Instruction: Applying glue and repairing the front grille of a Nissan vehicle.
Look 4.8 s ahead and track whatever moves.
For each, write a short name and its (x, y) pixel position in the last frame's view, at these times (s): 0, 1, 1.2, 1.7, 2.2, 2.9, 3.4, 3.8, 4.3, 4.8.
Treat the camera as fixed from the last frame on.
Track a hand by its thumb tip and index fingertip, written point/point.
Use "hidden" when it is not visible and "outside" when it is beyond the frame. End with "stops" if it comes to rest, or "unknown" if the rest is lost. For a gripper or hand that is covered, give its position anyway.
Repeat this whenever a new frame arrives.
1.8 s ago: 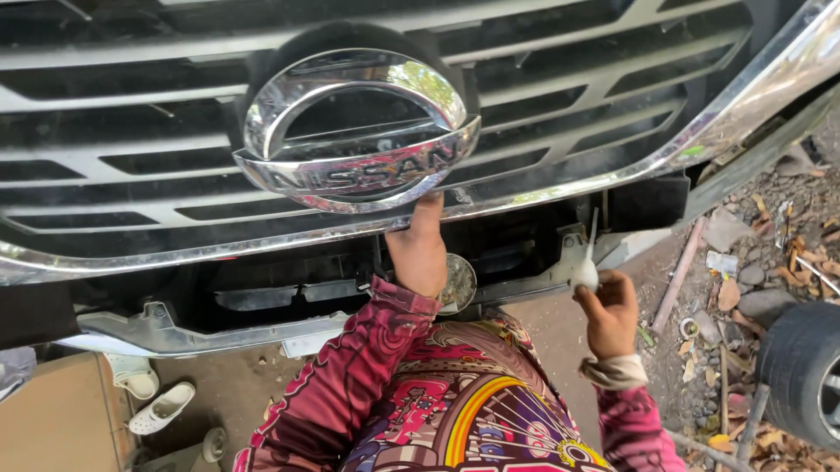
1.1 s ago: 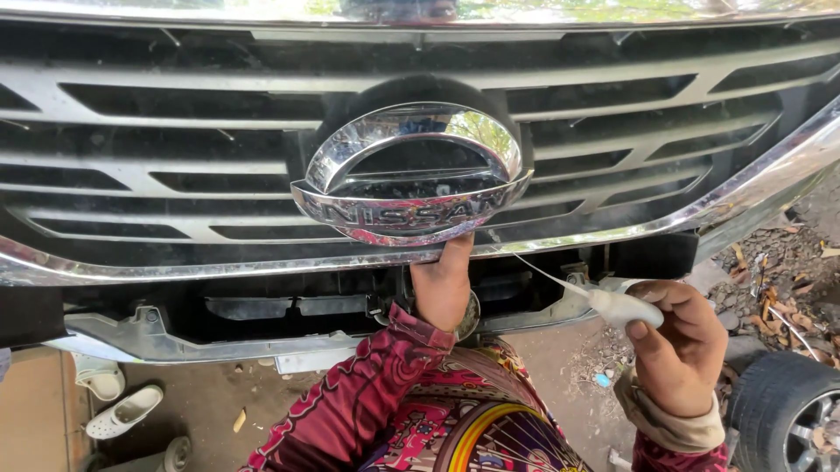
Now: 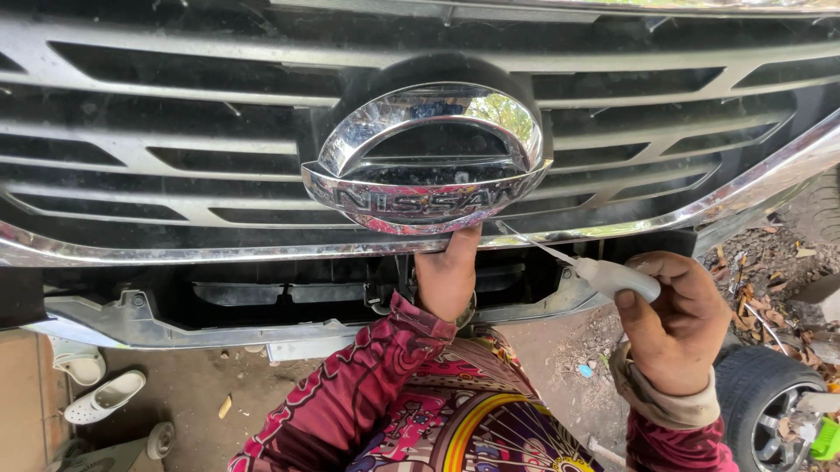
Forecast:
right hand: (624, 289)/(638, 273) (623, 286)/(637, 270) (622, 286)/(635, 271) (623, 284)/(636, 270) (618, 280)/(629, 267) (632, 293)/(642, 279) (630, 292)/(642, 276) (629, 292)/(639, 277) (635, 297)/(646, 282) (639, 302)/(649, 287)

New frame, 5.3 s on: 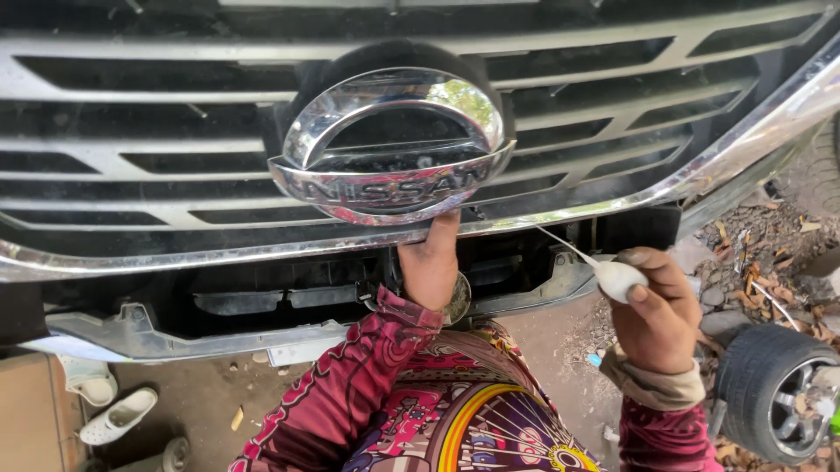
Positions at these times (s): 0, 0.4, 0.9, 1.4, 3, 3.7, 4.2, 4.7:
Nissan front grille: (394, 140) (356, 134) (363, 105) (358, 101) (354, 103) (387, 140) (438, 180) (386, 196)
white glue bottle with thin nozzle: (618, 279) (567, 310) (587, 291) (575, 277) (558, 282) stops
left hand: (452, 209)/(442, 187) (449, 210)/(436, 186) (449, 205)/(427, 173) (447, 203)/(420, 170) (408, 204)/(424, 196) (424, 221)/(425, 221) (451, 247)/(466, 242) (440, 229)/(445, 206)
right hand: (639, 290)/(632, 263) (561, 322)/(563, 305) (583, 295)/(587, 286) (570, 283)/(575, 278) outside (584, 43)/outside unknown

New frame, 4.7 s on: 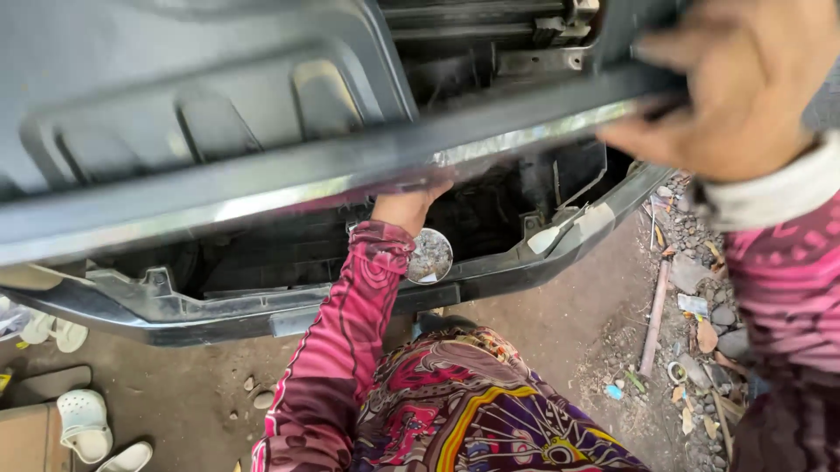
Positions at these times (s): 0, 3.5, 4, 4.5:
Nissan front grille: (381, 138) (421, 211) (443, 249) (465, 282)

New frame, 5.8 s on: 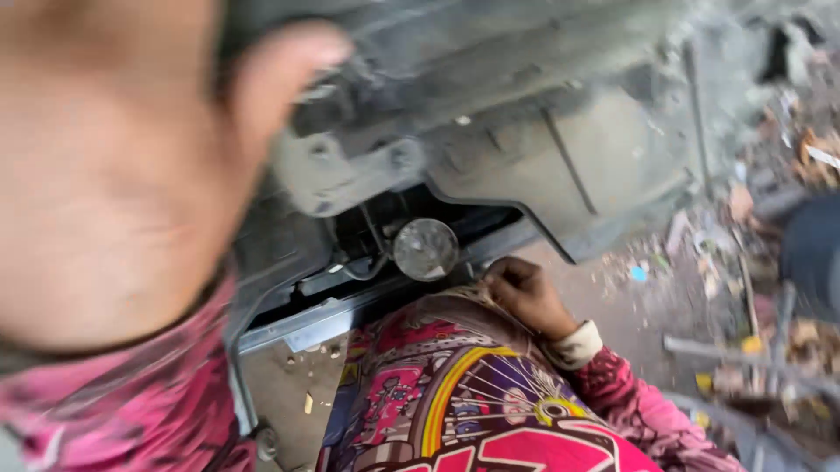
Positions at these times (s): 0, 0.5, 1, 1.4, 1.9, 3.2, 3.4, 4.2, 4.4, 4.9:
Nissan front grille: hidden hidden hidden (279, 145) (230, 161) (223, 172) (219, 169) stops
white glue bottle with thin nozzle: hidden hidden hidden hidden hidden (742, 55) (718, 11) outside stops
right hand: (489, 278)/(490, 284) (565, 236)/(588, 228) (550, 218)/(551, 220) (565, 240)/(564, 233) (557, 257)/(567, 253) (732, 85)/outside (707, 38)/outside (687, 18)/outside stops

